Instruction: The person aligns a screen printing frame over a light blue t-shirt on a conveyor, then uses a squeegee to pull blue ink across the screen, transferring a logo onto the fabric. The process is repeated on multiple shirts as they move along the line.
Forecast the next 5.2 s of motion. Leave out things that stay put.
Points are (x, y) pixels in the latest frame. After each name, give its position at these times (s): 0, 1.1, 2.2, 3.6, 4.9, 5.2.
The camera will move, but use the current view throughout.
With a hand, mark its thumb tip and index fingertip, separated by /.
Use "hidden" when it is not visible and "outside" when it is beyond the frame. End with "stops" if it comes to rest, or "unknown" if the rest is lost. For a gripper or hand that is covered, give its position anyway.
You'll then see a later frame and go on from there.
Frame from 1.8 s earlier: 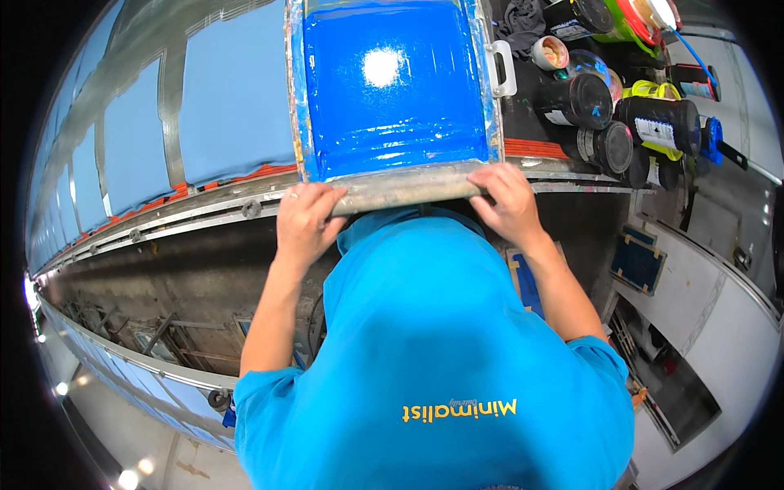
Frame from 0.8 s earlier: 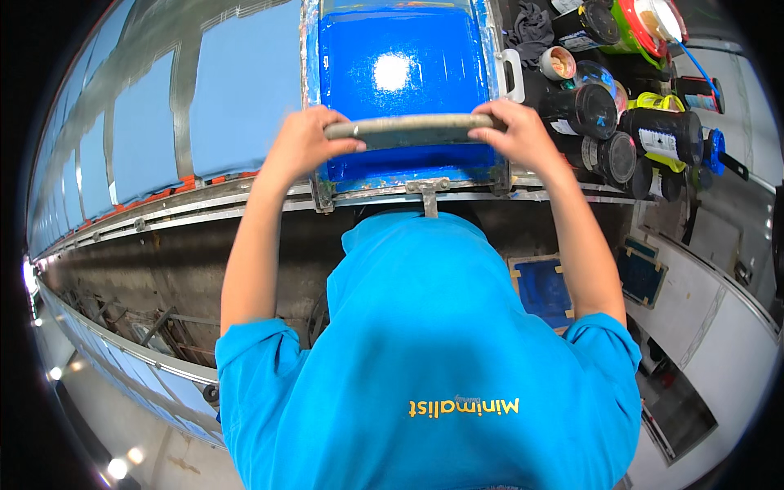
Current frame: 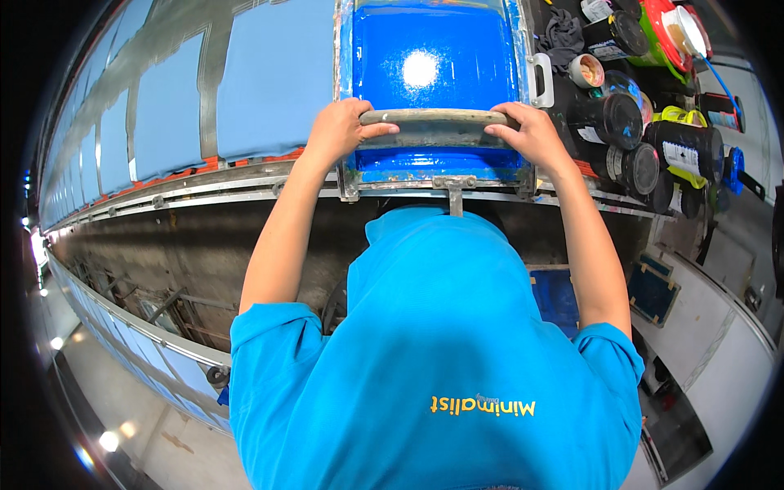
wooden squeegee with blue-inked blade: (435, 126) (449, 133) (438, 197) (431, 210) (245, 117) (101, 237)
metal screen printing frame with blue ink: (434, 77) (434, 77) (434, 77) (434, 77) (387, 61) (141, 161)
left hand: (396, 133)/(361, 123) (399, 146)/(374, 131) (367, 219)/(374, 192) (370, 227)/(372, 204) (223, 161)/(282, 138) (109, 256)/(143, 238)
right hand: (489, 128)/(493, 114) (513, 143)/(517, 124) (501, 213)/(504, 197) (491, 226)/(495, 209) (499, 4)/(498, 11) (189, 28)/(217, 21)

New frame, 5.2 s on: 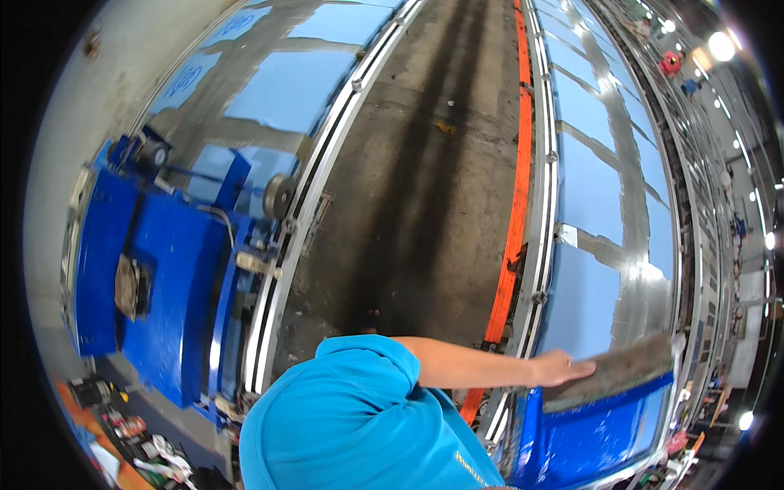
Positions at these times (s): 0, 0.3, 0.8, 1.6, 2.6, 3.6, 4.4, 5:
wooden squeegee with blue-inked blade: (609, 376) (588, 195) (507, 32) outside outside outside outside outside
metal screen printing frame with blue ink: (594, 429) (595, 264) (537, 61) (526, 6) outside outside outside outside
left hand: (596, 366)/(564, 385) (567, 184)/(557, 216) (486, 31)/(490, 51) outside outside outside outside outside
right hand: (605, 474)/(599, 471) (651, 352)/(643, 352) (608, 85)/(607, 89) (575, 24)/(575, 29) outside outside outside outside

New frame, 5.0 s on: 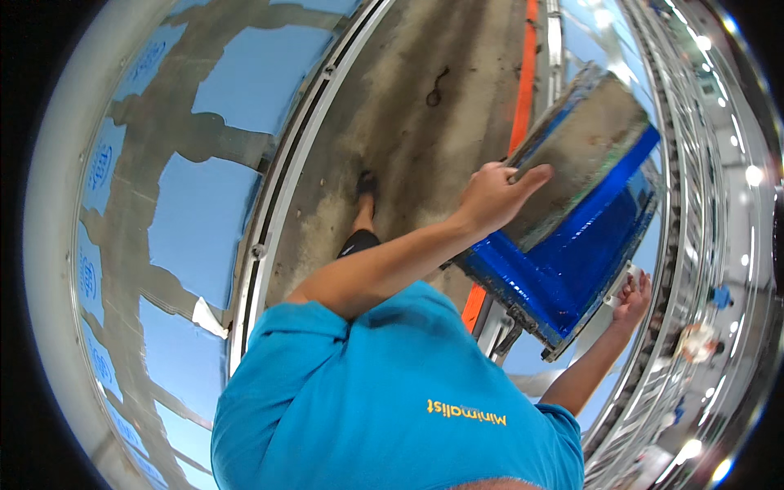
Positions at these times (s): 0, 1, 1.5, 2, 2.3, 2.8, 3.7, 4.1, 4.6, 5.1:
wooden squeegee with blue-inked blade: (578, 169) (593, 50) (674, 162) (701, 194) (707, 205) (709, 175) (546, 473) (506, 466) (469, 474) (495, 435)
metal screen printing frame with blue ink: (570, 220) (593, 127) (635, 230) (658, 232) (667, 238) (670, 227) (599, 477) (541, 402) (486, 388) (489, 392)
left hand: (548, 176)/(514, 207) (569, 42)/(538, 76) (655, 153)/(616, 180) (675, 196)/(622, 229) (684, 210)/(632, 238) (692, 187)/(638, 203) (530, 489)/(518, 453) (514, 479)/(509, 452) (497, 485)/(480, 465) (515, 464)/(501, 469)
right hand: (651, 281)/(640, 273) (692, 186)/(676, 184) (689, 316)/(676, 305) (703, 280)/(692, 266) (702, 285)/(693, 271) (720, 271)/(704, 254) (740, 299)/(735, 262) (601, 309)/(587, 289) (542, 319)/(524, 293) (529, 319)/(518, 294)

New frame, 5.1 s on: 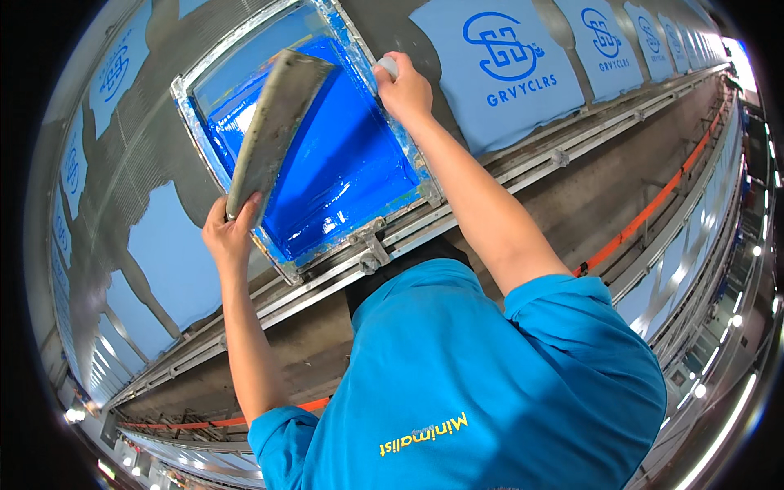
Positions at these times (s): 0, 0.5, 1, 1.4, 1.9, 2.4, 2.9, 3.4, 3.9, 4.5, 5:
wooden squeegee with blue-inked blade: (274, 132) (277, 121) (231, 157) (225, 147) (232, 134) (217, 133) (223, 141) (230, 129) (225, 108) (235, 107) (224, 107)
metal screen printing frame with blue ink: (306, 141) (307, 130) (315, 102) stops
left hand: (254, 196)/(242, 201) (251, 182)/(239, 187) (243, 196)/(235, 202) (245, 190)/(231, 202) (251, 175)/(238, 189) (233, 173)/(222, 184) (226, 172)/(219, 184) (233, 171)/(221, 180) (232, 151)/(217, 168) (241, 145)/(229, 162) (234, 144)/(223, 162)
right hand: (378, 69)/(387, 59) (379, 74)/(393, 60) (543, 89)/(542, 86) (524, 80)/(522, 79) (520, 77)/(522, 77) (612, 192)/(609, 186) (614, 168)/(609, 172) (599, 76)/(598, 76) (594, 63)/(593, 62) (593, 63)/(594, 64) (595, 212)/(594, 211)

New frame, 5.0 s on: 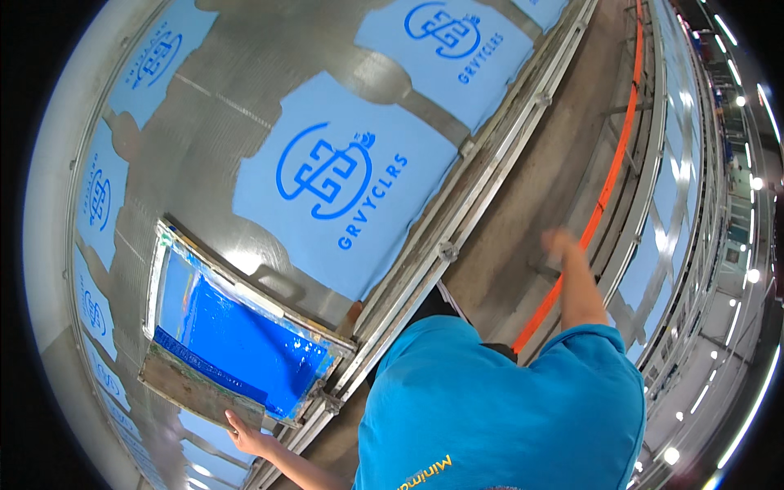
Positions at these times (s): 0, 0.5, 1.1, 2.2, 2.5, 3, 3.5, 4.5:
wooden squeegee with blue-inked blade: (200, 386) (204, 382) (206, 351) (182, 294) (183, 293) (251, 344) (227, 337) (279, 364)
metal screen printing frame with blue ink: (238, 333) (238, 333) (240, 336) (210, 354) stops
left hand: (225, 414)/(225, 410) (230, 408)/(228, 399) (229, 391)/(226, 394) (185, 317)/(177, 321) (182, 317)/(175, 322) (250, 368)/(235, 365) (224, 360)/(215, 358) (276, 390)/(262, 382)
right hand: (549, 242)/(549, 237) (571, 175)/(570, 167) (253, 265)/(251, 247) (194, 283)/(179, 247) (200, 267)/(198, 254) (276, 316)/(264, 314) (242, 317)/(240, 309) (302, 347)/(296, 343)

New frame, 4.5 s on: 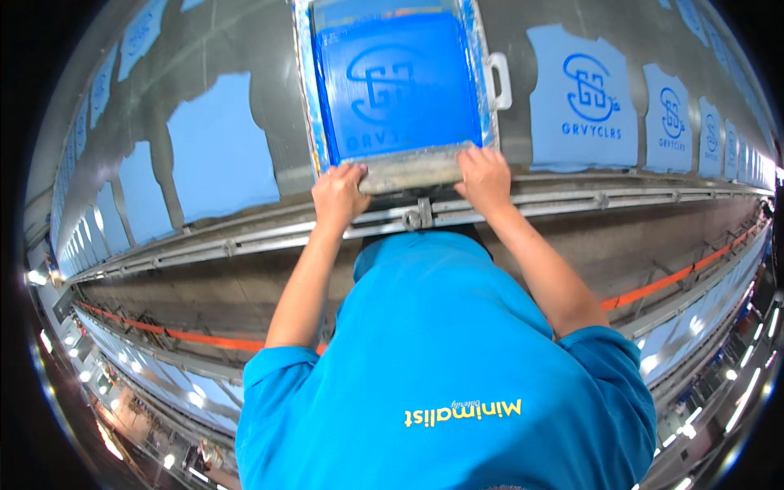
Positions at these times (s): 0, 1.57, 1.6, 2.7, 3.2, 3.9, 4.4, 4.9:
wooden squeegee with blue-inked blade: (412, 170) (225, 149) (222, 139) (230, 158) (215, 117) (221, 121) (237, 196) (242, 193)
metal screen printing frame with blue ink: (397, 83) (228, 122) (227, 122) (209, 133) (209, 133) (209, 133) (209, 133) (207, 126)
left hand: (365, 191)/(363, 173) (196, 171)/(202, 151) (194, 159)/(200, 140) (206, 175)/(206, 161) (200, 136)/(191, 136) (200, 137)/(194, 133) (218, 215)/(209, 199) (219, 213)/(217, 186)
right hand: (454, 174)/(460, 166) (301, 76)/(314, 61) (300, 76)/(313, 60) (266, 156)/(257, 145) (235, 112)/(243, 99) (246, 116)/(250, 102) (256, 176)/(269, 152) (298, 53)/(316, 38)

